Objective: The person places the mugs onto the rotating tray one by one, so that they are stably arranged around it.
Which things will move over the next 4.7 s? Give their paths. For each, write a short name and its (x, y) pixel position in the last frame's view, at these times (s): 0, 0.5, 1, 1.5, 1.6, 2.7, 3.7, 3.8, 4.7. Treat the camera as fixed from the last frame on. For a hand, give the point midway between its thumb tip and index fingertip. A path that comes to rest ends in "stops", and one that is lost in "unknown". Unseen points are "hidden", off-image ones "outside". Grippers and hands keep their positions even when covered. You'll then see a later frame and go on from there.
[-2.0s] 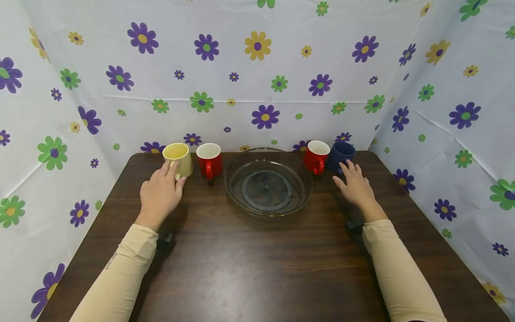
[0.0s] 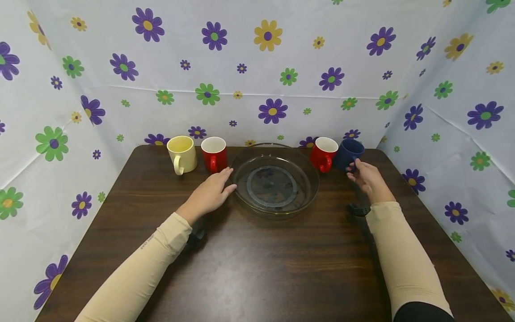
dark blue mug: (348, 154) (349, 155) (353, 153) (357, 148) (358, 147) (338, 139) (312, 138) (310, 138) (286, 143)
right hand: (354, 162) (355, 164) (364, 161) (373, 156) (375, 155) (362, 147) (340, 143) (336, 143) (310, 143)

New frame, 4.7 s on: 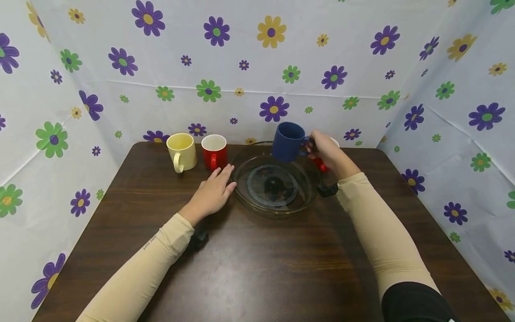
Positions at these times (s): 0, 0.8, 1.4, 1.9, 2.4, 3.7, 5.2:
dark blue mug: (288, 141) (275, 150) (270, 155) stops
right hand: (312, 142) (297, 149) (291, 153) (290, 154) (286, 152) (289, 153) (321, 144)

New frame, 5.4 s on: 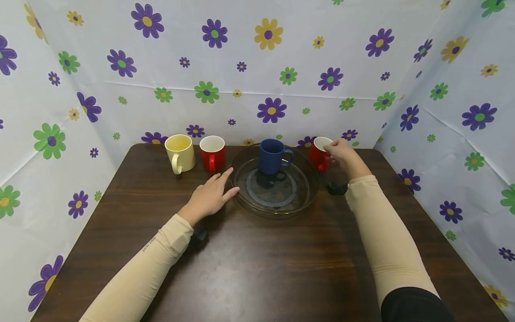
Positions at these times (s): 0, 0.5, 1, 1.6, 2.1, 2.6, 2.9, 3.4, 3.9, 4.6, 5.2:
red mug with white interior: (320, 153) (320, 153) (320, 153) (322, 152) (322, 151) (324, 151) (323, 152) (327, 147) stops
right hand: (327, 147) (326, 161) (323, 161) (324, 161) (324, 160) (327, 160) (328, 160) (332, 157) (336, 156) (339, 153) (335, 156)

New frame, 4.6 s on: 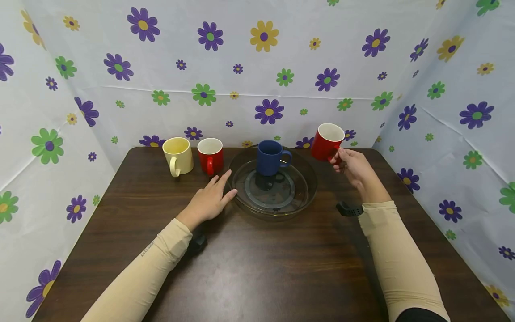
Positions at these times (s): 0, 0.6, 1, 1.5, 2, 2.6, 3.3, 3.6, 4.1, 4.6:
red mug with white interior: (327, 142) (324, 145) (316, 147) (306, 153) (298, 160) (294, 168) (289, 172) stops
right hand: (337, 153) (333, 156) (327, 160) (316, 168) (308, 174) (301, 179) (296, 184) stops

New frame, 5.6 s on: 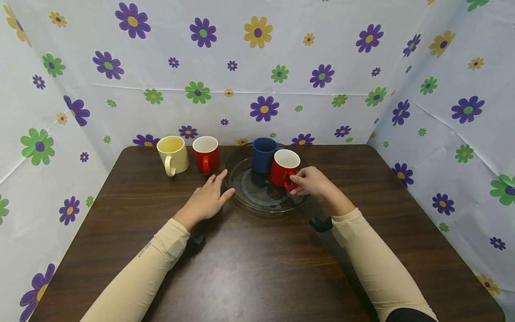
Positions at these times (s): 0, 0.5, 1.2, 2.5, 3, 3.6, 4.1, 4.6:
right hand: (292, 182) (292, 181) (292, 180) (307, 172) stops

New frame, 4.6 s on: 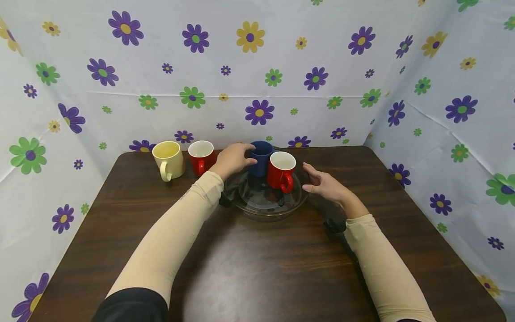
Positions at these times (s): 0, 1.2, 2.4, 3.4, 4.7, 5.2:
left hand: (255, 155) (255, 155) (248, 146) (223, 181) (216, 180) (167, 168)
right hand: (303, 176) (304, 176) (294, 169) (290, 168) (303, 172) (305, 176)

